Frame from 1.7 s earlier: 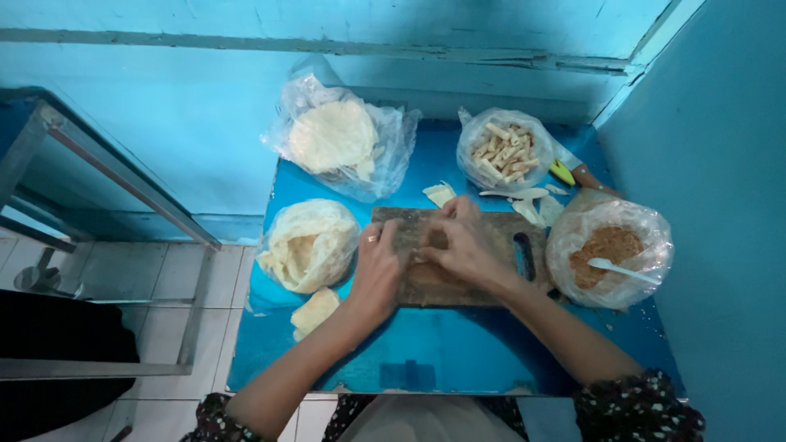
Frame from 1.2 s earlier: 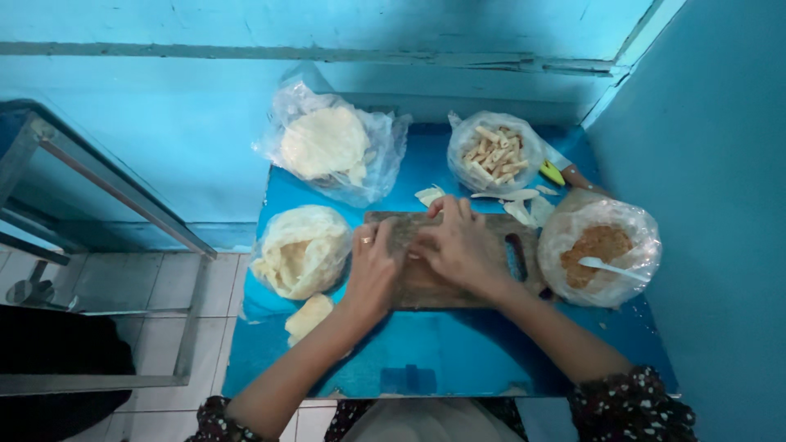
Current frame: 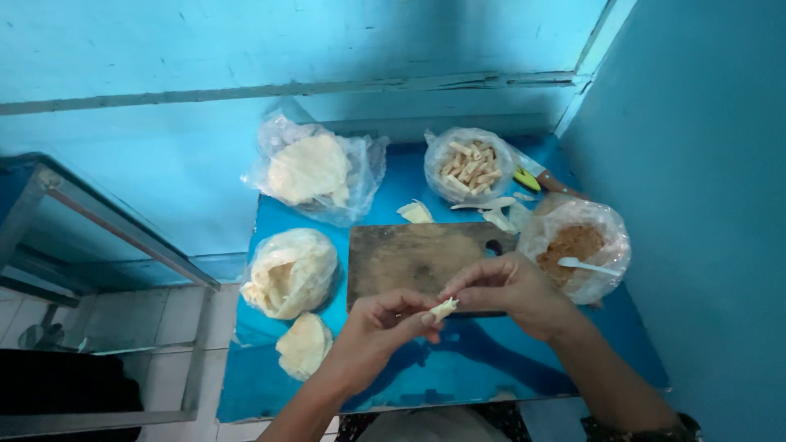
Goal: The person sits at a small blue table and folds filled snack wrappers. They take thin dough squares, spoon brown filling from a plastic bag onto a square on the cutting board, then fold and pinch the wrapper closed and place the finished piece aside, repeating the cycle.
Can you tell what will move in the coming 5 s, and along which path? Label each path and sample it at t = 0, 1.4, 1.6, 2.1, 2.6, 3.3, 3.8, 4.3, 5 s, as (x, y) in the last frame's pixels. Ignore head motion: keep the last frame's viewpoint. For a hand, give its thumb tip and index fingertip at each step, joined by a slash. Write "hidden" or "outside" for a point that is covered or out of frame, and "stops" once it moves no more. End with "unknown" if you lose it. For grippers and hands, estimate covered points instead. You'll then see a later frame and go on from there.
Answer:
small rolled dough snack: (443, 309) (452, 342) (436, 308) (433, 285) hidden hidden hidden hidden hidden
small stack of cut dough wrappers: (303, 345) (303, 345) (303, 345) (303, 345) (303, 345) (331, 355) (390, 231) (396, 194) (390, 207)
thin dough wrapper: (415, 212) (415, 212) (415, 212) (415, 212) (415, 212) (427, 208) (525, 331) (514, 303) (492, 319)
left hand: (429, 316)/(438, 311) (449, 337)/(459, 330) (426, 307)/(437, 281) (417, 289)/(417, 270) (278, 302)/(280, 284) (312, 362)/(298, 339) (371, 241)/(395, 204) (429, 220)/(446, 199) (240, 365)/(234, 349)
right hand: (463, 297)/(452, 293) (465, 327)/(456, 320) (465, 312)/(455, 272) (451, 289)/(444, 275) (424, 185)/(418, 170) (416, 206)/(420, 200) (530, 326)/(528, 316) (532, 303)/(522, 293) (494, 333)/(476, 316)

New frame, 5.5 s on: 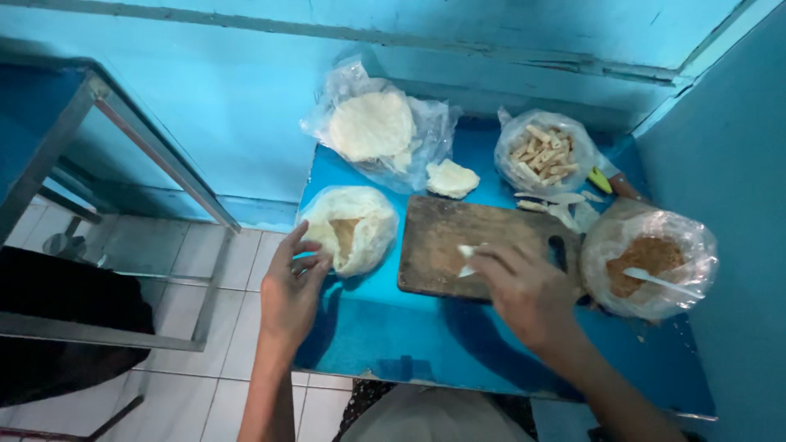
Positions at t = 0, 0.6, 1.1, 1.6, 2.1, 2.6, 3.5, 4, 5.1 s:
thin dough wrapper: (467, 259) (436, 282) (507, 301) (520, 298) (487, 275) (394, 281) (463, 269) (464, 253) (468, 251)
thin flat dough square: hidden hidden hidden (539, 307) (492, 268) (478, 219) (469, 232) stops
left hand: (325, 264)/(305, 227) (404, 298)/(401, 271) (510, 312)/(513, 280) (500, 306)/(507, 294) (483, 295)/(484, 277) (385, 267)/(401, 250) (444, 268)/(447, 252) (449, 256)/(454, 240) (458, 278)/(455, 252)
right hand: (482, 272)/(470, 262) (468, 309)/(454, 299) (528, 291)/(527, 285) (535, 278)/(533, 273) (506, 291)/(502, 252) (487, 239)/(485, 211) (472, 282)/(465, 271) (479, 255)/(482, 247) (489, 262)/(485, 252)

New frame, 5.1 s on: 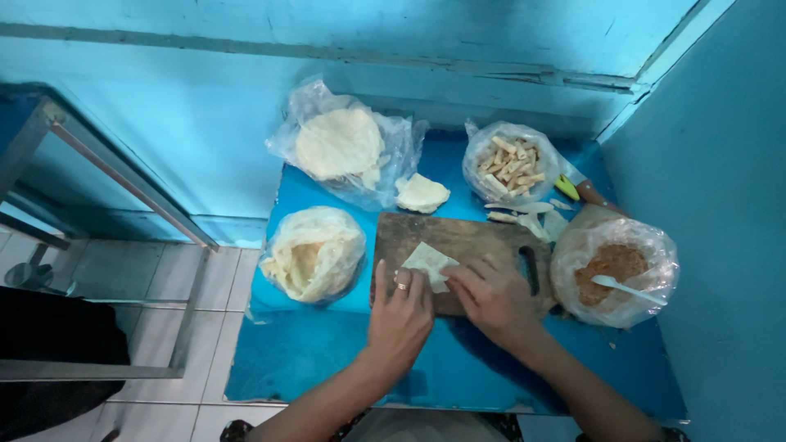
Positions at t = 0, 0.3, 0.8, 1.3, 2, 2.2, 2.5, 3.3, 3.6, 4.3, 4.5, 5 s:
thin dough wrapper: (432, 273) (433, 268) (425, 266) (430, 263) (422, 253) (422, 253) (422, 253) (430, 277) (427, 273) stops
left hand: (422, 302)/(418, 275) (421, 301)/(427, 267) (421, 301)/(423, 266) (427, 301)/(427, 267) (423, 318)/(428, 295) (429, 307)/(434, 279) (417, 319)/(419, 292) (418, 320)/(421, 293) (417, 316)/(420, 288) (411, 319)/(415, 290) (413, 317)/(417, 289) (408, 312)/(412, 287)
right hand: (450, 286)/(446, 275) (455, 295)/(451, 287) (667, 244)/(647, 215) (518, 238)/(511, 224) (297, 274)/(295, 269) (295, 276)/(297, 270) (301, 263)/(292, 275) (464, 285)/(435, 273) (452, 284)/(429, 265) (441, 291)/(409, 264) (450, 281)/(422, 239) (462, 299)/(429, 286)

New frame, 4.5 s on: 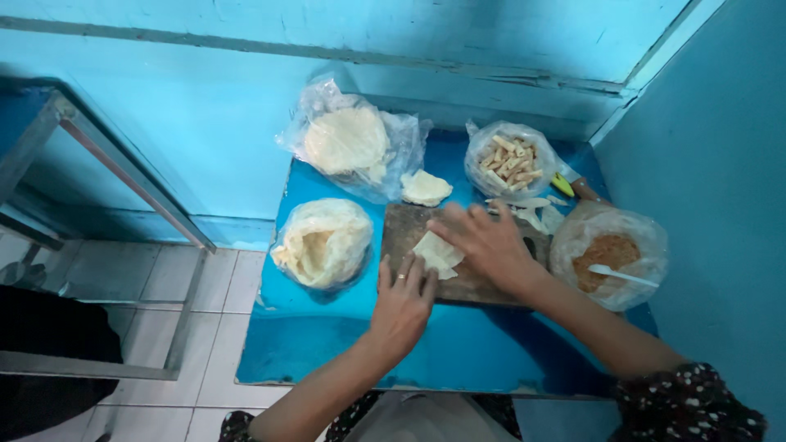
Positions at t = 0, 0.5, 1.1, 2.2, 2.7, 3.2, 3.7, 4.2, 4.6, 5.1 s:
white plastic spoon: (619, 275) (619, 275) (619, 275) (606, 271) (605, 277) (632, 286) (491, 265) (463, 264) (472, 262) (466, 260)
left hand: (425, 294)/(430, 268) (421, 290)/(424, 267) (417, 294)/(419, 275) (439, 286)/(444, 270) (429, 276)/(433, 258) (421, 263)/(419, 254) (409, 268)/(402, 263) stops
right hand: (460, 261)/(435, 220) (471, 278)/(440, 266) (460, 269)/(450, 270) (634, 283)/(633, 269) (623, 278)/(626, 269) (664, 296)/(658, 291) (518, 265)/(506, 262) (479, 267)/(468, 260) (487, 263)/(476, 254) (481, 263)/(470, 255)

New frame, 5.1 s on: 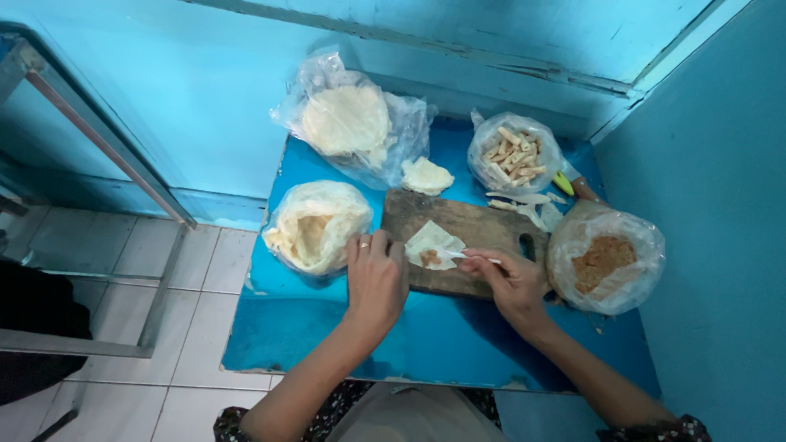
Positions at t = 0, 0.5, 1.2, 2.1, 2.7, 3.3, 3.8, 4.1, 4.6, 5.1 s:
white plastic spoon: (463, 255) (559, 244) (464, 269) (615, 258) (607, 278) stops
left hand: (401, 259)/(398, 256) (405, 259)/(403, 253) (410, 257)/(409, 252) (407, 253)/(406, 248) (419, 256)/(418, 247) (415, 258)/(413, 253) (425, 254)/(421, 250) (425, 252)/(425, 242) (429, 273)/(442, 251) (431, 253)/(441, 220)
right hand: (481, 260)/(470, 251) (593, 255)/(579, 248) (489, 261)/(479, 261) (660, 264)/(651, 269) (613, 286)/(650, 243) (456, 268)/(465, 262) (455, 261)/(457, 257) (451, 266)/(445, 258) (451, 274)/(445, 263) (440, 262)/(442, 253)

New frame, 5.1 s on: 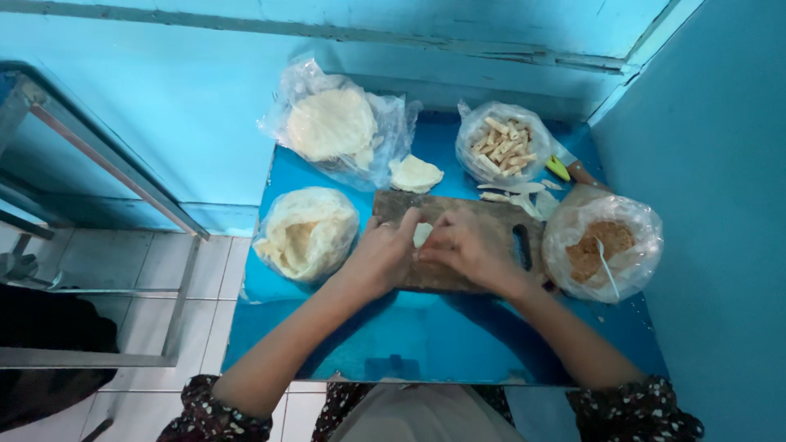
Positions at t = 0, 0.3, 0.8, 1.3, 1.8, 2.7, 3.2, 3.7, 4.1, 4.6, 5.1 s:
thin dough wrapper: (421, 242) (419, 242) (422, 242) (419, 238) (421, 244) (420, 237) (418, 223) (415, 222) (421, 214) (461, 224) hidden
left hand: (415, 252)/(422, 218) (411, 239)/(415, 225) (407, 250)/(408, 246) (404, 240)/(405, 238) (403, 238)/(407, 235) (406, 234)/(407, 229) (403, 227)/(404, 222) (397, 212)/(403, 200) (398, 229)/(405, 208) (446, 233)/(451, 213) (407, 248)/(396, 235)
right hand: (423, 260)/(426, 252) (418, 258)/(423, 246) (422, 249)/(423, 241) (419, 246)/(425, 239) (418, 242)/(420, 234) (422, 241)/(425, 225) (423, 221)/(424, 212) (420, 211)/(422, 204) (427, 218)/(427, 210) (472, 228)/(458, 229) (524, 143)/(538, 105)

